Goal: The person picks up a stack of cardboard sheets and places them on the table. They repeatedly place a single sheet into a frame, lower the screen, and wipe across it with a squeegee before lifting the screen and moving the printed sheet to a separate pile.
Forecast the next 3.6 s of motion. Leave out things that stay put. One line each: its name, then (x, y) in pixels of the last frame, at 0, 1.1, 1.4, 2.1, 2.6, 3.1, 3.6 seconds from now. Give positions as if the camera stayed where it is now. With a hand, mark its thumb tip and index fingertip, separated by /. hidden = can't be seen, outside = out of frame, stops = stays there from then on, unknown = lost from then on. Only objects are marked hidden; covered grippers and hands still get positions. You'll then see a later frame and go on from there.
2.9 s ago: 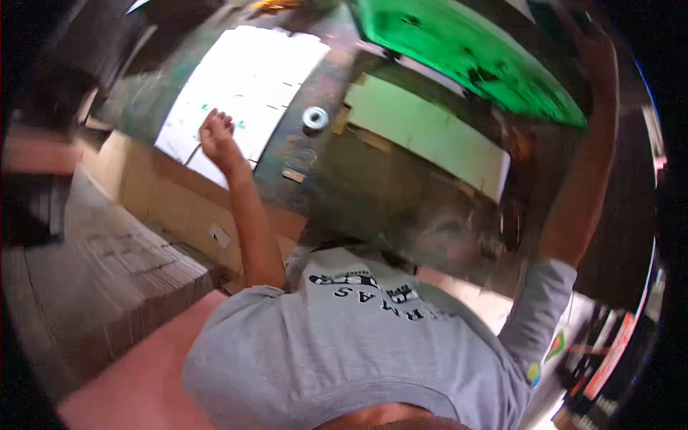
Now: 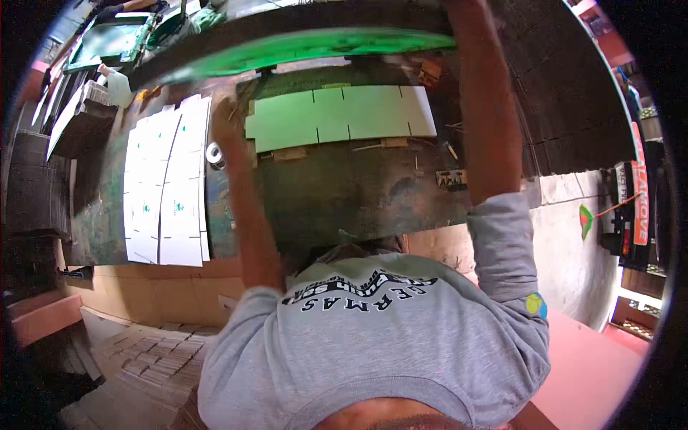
green screen printing frame: (306, 45) (319, 136) stops
dark squeegee: hidden (397, 121) (341, 91) (273, 155) (257, 100) (335, 90) (368, 98)
left hand: (220, 105)/(231, 98) (230, 170)/(226, 182) stops
right hand: outside (415, 119)/(404, 112) (344, 87)/(351, 84) (287, 154)/(279, 144) (251, 114)/(265, 91) (323, 92)/(334, 83) (359, 101)/(377, 85)

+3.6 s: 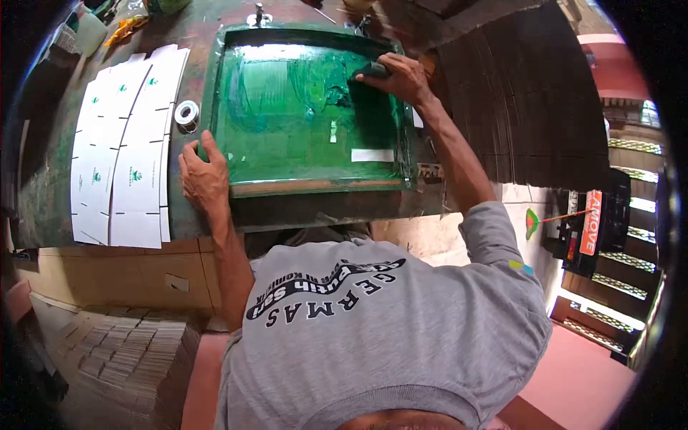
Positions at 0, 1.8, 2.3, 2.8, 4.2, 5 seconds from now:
green screen printing frame: (310, 110) hidden outside outside (308, 109) (308, 109)
dark squeegee: (372, 80) hidden outside outside (384, 53) (372, 58)
white cardboard sheet: hidden hidden (74, 174) (123, 167) (134, 150) (134, 150)

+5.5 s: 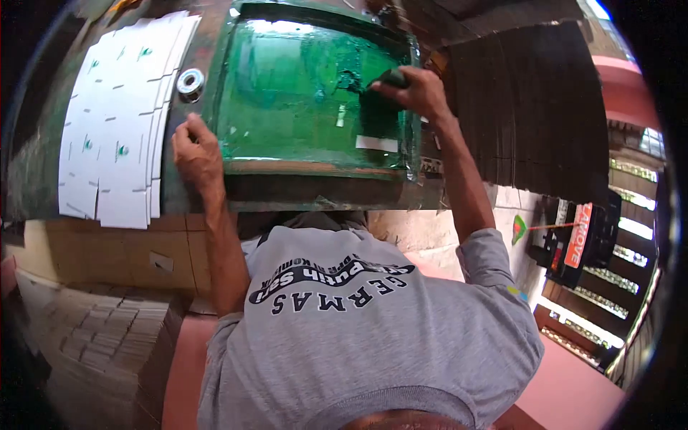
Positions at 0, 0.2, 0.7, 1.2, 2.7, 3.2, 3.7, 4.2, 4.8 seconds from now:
green screen printing frame: (315, 95) (315, 95) (315, 95) (315, 95) outside outside outside outside (324, 93)
dark squeegee: (387, 86) (333, 53) (266, 96) (270, 56) hidden outside outside outside (416, 68)
white cardboard sheet: hidden hidden hidden hidden (339, 72) (261, 76) (70, 142) (78, 129) (78, 129)
left hand: (195, 117)/(196, 127) (193, 117)/(195, 127) (192, 119)/(195, 127) (191, 120)/(194, 125) (333, 75)/(352, 36) (157, 155)/(167, 152) (68, 119)/(76, 114) (142, 77)/(170, 62) (180, 110)/(193, 112)
right hand: (378, 90)/(391, 80) (322, 48)/(334, 37) (256, 93)/(280, 78) (257, 63)/(279, 45) unknown

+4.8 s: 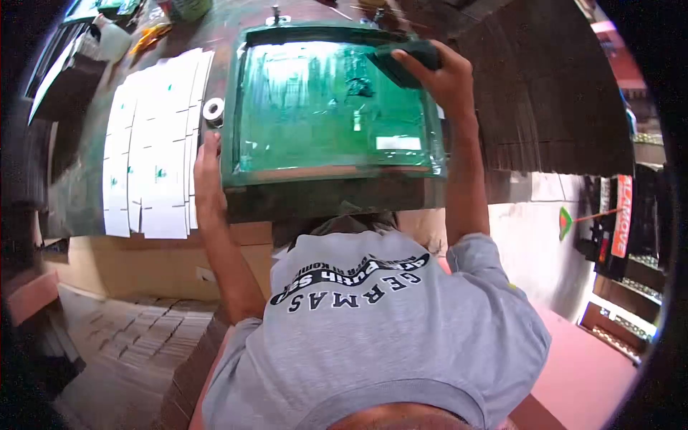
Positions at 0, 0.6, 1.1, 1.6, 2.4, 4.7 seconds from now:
green screen printing frame: (335, 104) (332, 104) (332, 104) (332, 104) (332, 104) (382, 2)
dark squeegee: (403, 63) (389, 89) (382, 49) (377, 87) (282, 83) hidden
left hand: (203, 135)/(218, 136) (230, 137)/(225, 140) (229, 138)/(225, 141) (226, 140)/(223, 144) (225, 141)/(220, 141) (238, 151)/(234, 146)
right hand: (400, 59)/(413, 51) (379, 88)/(398, 78) (374, 53)/(388, 40) (368, 92)/(384, 82) (273, 91)/(293, 73) unknown

